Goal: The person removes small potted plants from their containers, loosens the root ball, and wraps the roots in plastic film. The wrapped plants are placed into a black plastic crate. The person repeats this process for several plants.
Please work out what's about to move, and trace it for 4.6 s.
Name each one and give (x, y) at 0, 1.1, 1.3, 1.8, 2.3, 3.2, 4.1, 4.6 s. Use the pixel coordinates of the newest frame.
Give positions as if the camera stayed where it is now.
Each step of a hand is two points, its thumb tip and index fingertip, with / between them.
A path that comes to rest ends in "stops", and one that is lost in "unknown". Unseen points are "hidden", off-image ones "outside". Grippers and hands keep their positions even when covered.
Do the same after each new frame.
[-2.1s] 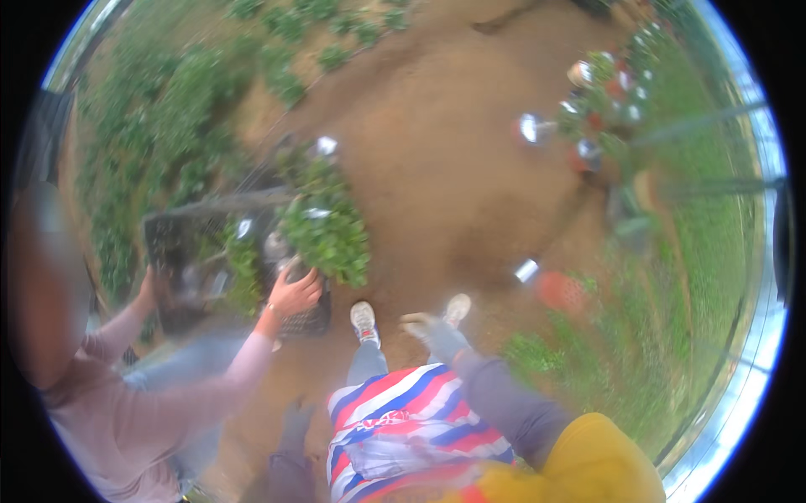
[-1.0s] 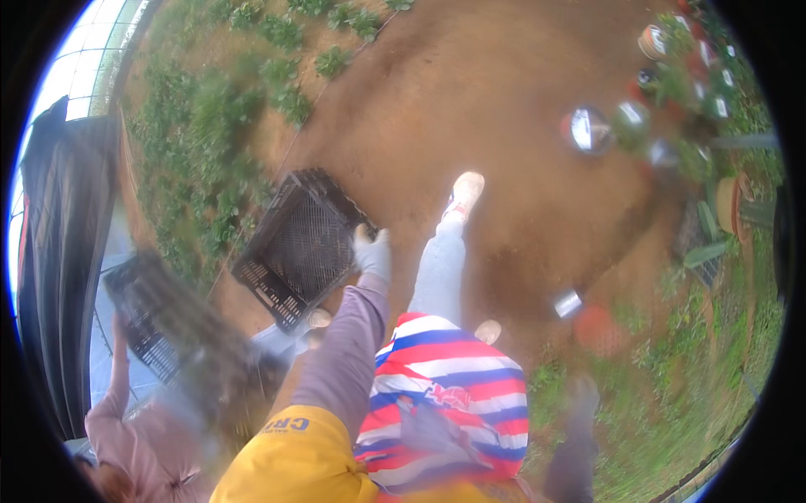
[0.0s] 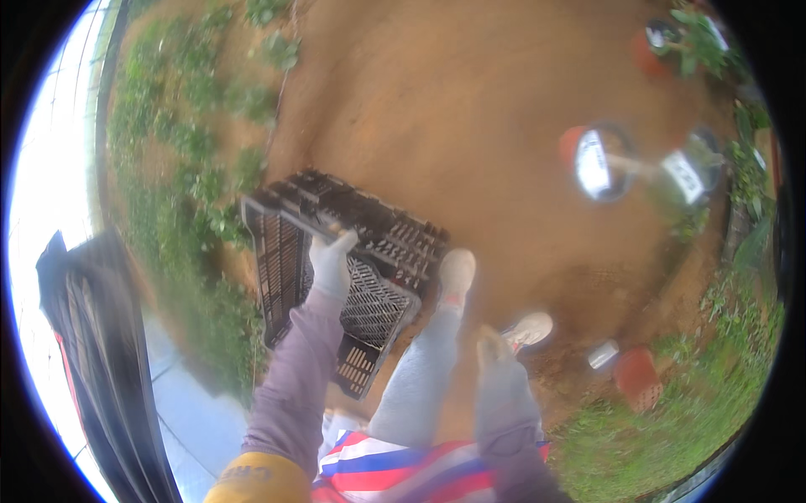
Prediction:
black plastic crate: (343, 279) (433, 55) (453, 62) (468, 57) stops
jade plant with a long splinted trunk: (667, 175) (667, 175) (667, 175) (643, 141) (691, 190) (694, 263) (691, 224) (643, 200)
orange plastic pot: (593, 161) (593, 161) (593, 161) (592, 162) (631, 203) (648, 243) (650, 236) (631, 272)
white shipping label: (592, 163) (592, 163) (592, 163) (575, 163) (624, 199) (643, 244) (570, 288) (570, 288)
left hand: (352, 236)/(339, 224) (441, 168)/(442, 124) (468, 154)/(481, 108) (551, 141)/(552, 131) (611, 186)/(617, 167) (655, 217)/(665, 188) (664, 234)/(658, 225) (637, 244)/(634, 239)
right hand: (481, 349)/(484, 334) (543, 381)/(540, 372) (559, 391)/(557, 383) (592, 220)/(600, 207) (632, 219)/(625, 213) (639, 258)/(648, 257) (651, 256)/(652, 249) (670, 288)/(651, 287)

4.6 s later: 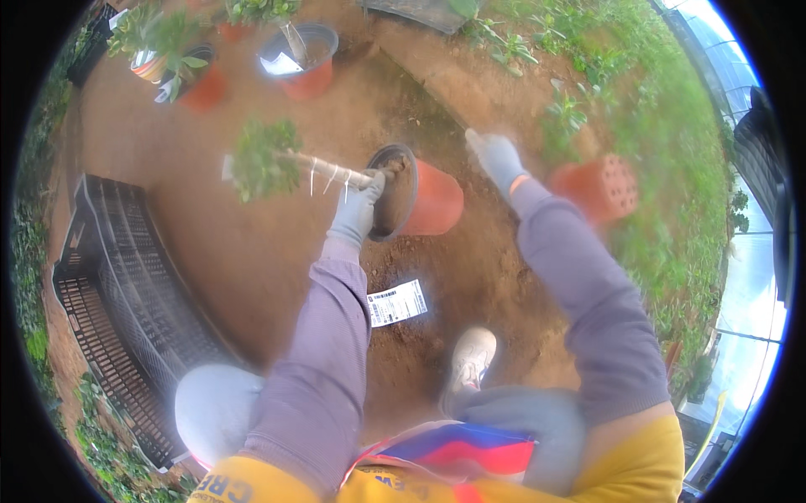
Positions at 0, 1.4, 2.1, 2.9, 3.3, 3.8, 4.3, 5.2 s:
jade plant with a long splinted trunk: (311, 165) (291, 201) (316, 179) (319, 172) (323, 158) (321, 158) (306, 168) (326, 142)
orange plastic pot: (418, 196) (399, 214) (425, 167) (457, 188) (454, 159) (621, 177) (597, 192) (597, 192)
left hand: (385, 179)/(382, 179) (372, 196)/(362, 200) (397, 158)/(402, 153) (404, 173)/(403, 169) (394, 144)/(402, 136) (351, 147)/(361, 138) (349, 154)/(362, 144) (392, 164)/(410, 159)
right hand: (466, 128)/(463, 158) (427, 175)/(406, 184) (465, 203)/(493, 98) (508, 179)/(505, 154) (485, 185)/(525, 88) (624, 163)/(638, 124) (451, 228)/(445, 194) (438, 201)/(441, 162)

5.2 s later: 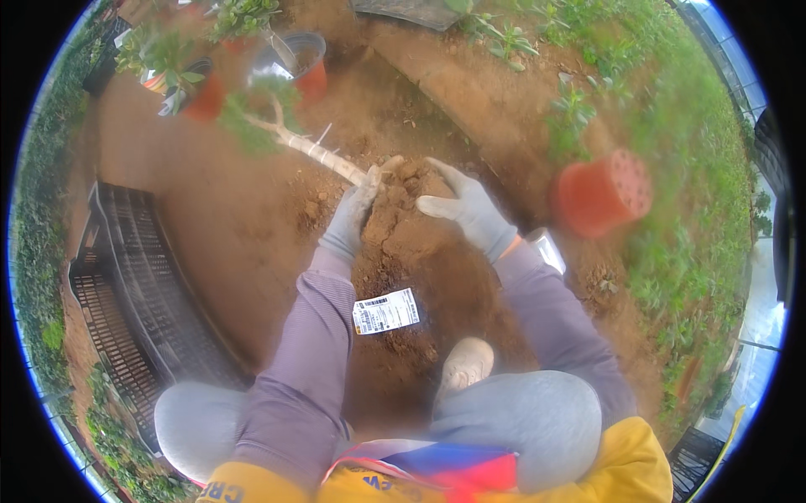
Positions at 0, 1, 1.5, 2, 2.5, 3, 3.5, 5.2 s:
jade plant with a long splinted trunk: (312, 148) (335, 123) (364, 114) (347, 118) (357, 103) (356, 105) (352, 97) (375, 104)
left hand: (376, 168)/(400, 162) (401, 173)/(410, 175) (404, 184)/(421, 182) (402, 171)/(410, 172) (411, 181)/(412, 167) (406, 177)/(409, 174) (417, 177)/(425, 160) (425, 186)/(436, 177)
right hand: (423, 205)/(433, 164) (432, 246)/(438, 186) (426, 213)/(444, 184) (425, 229)/(449, 168) (414, 232)/(464, 165) (464, 174)/(474, 163) (418, 251)/(438, 160) (566, 258)/(568, 247)

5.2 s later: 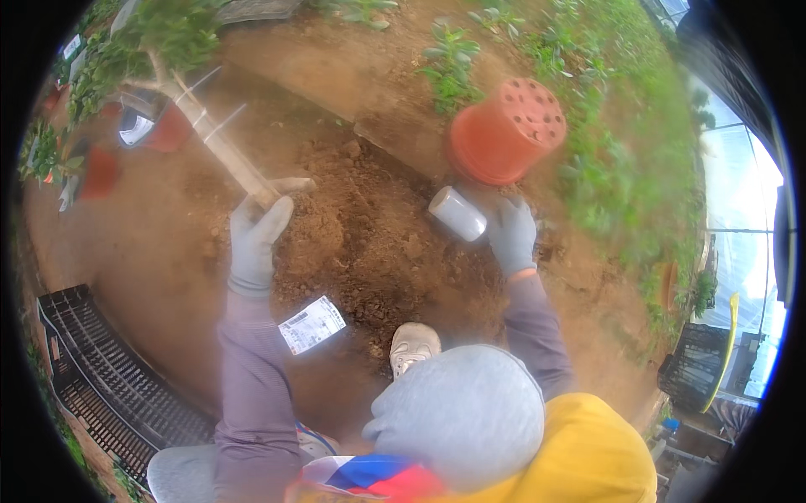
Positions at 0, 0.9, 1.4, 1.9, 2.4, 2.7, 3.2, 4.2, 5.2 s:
jade plant with a long splinted trunk: (212, 136) (252, 129) (246, 135) (133, 98) (107, 94) (121, 55) outside outside (157, 17)
roll of plastic film: (457, 214) (349, 195) (390, 209) (288, 119) (257, 233) (270, 95) (270, 22) outside (282, 33)
left hand: (288, 200)/(300, 183) (334, 179)/(326, 162) (331, 183)/(320, 166) (235, 136)/(236, 122) (205, 108)/(210, 97) (207, 104)/(204, 101) (208, 83)/(209, 48) (248, 95)/(252, 64) (218, 69)/(213, 55)
right hand: (486, 211)/(486, 199) (345, 184)/(339, 184) (386, 194)/(383, 178) (291, 142)/(286, 138) (277, 255)/(253, 173) (269, 134)/(263, 129) (267, 77)/(268, 36) (332, 53)/(322, 14) (294, 99)/(280, 81)

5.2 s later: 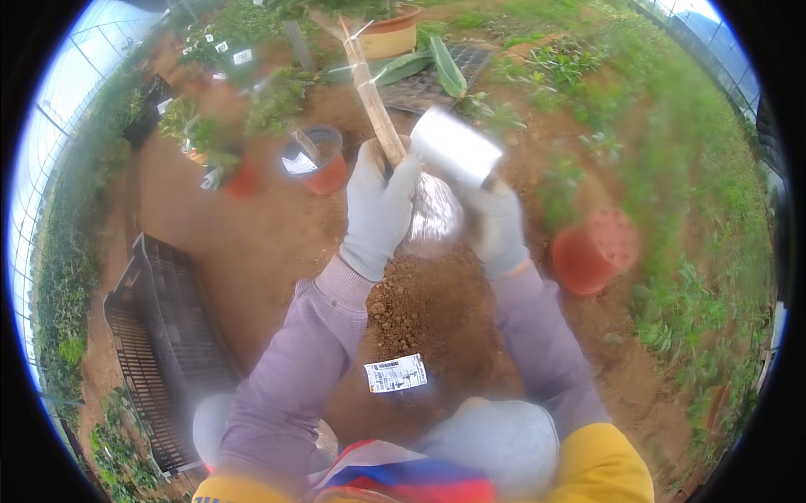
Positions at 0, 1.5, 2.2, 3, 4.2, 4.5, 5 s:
jade plant with a long splinted trunk: (370, 98) (427, 65) (379, 90) (304, 117) (119, 307) (95, 375) (172, 373)
white shipping label: (395, 373) (395, 373) (395, 373) (395, 373) (223, 322) (174, 383) hidden
roll of plastic film: (455, 147) (488, 168) (493, 233) (429, 209) stops
left hand: (410, 157)/(405, 145) (446, 184)/(445, 147) (436, 174)/(442, 163) (310, 199)/(334, 180) (167, 345)/(172, 322) (148, 385)/(154, 375) (231, 407)/(236, 400)
right hand: (454, 196)/(446, 179) (498, 202)/(514, 151) (514, 266)/(521, 210) (427, 212)/(437, 202) (320, 358)/(312, 340) (340, 355)/(333, 344) (347, 351)/(340, 341)

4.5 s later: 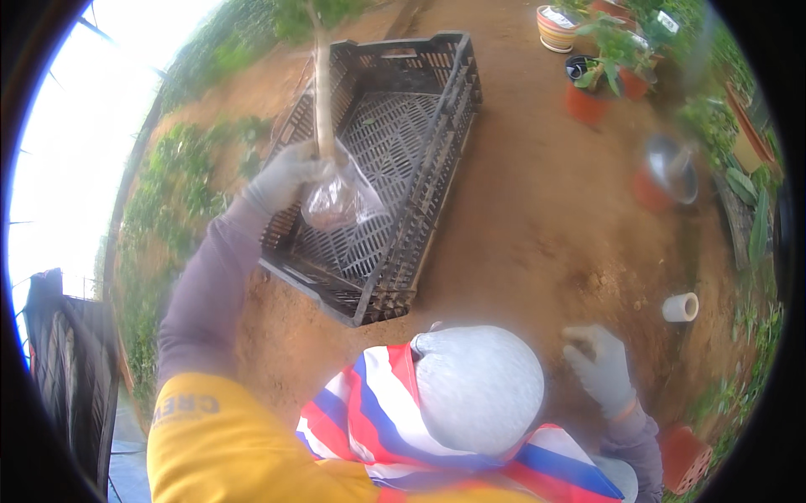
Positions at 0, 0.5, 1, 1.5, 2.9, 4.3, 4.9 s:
black plastic crate: (374, 176) (374, 176) (374, 176) (369, 169) (371, 157) (405, 36) (405, 36)
jade plant with a long splinted trunk: (324, 103) (395, 187) (408, 193) (406, 194) (406, 194) hidden hidden
bushy jade plant in a gray-rimmed orange pot: (675, 165) (675, 165) (675, 165) (675, 165) (675, 165) (671, 161) (686, 180)
left hand: (341, 167)/(353, 159) (381, 251)/(388, 248) (398, 263)/(404, 260) (272, 229)/(253, 222) (247, 237)/(225, 229) (636, 182)/(638, 182) (658, 205)/(652, 211)
right hand: (569, 355)/(572, 338) (575, 356)/(576, 341) (571, 359)/(571, 345) (536, 324)/(544, 283) (542, 356)/(537, 334) (624, 494)/(630, 491) (652, 425)/(665, 420)

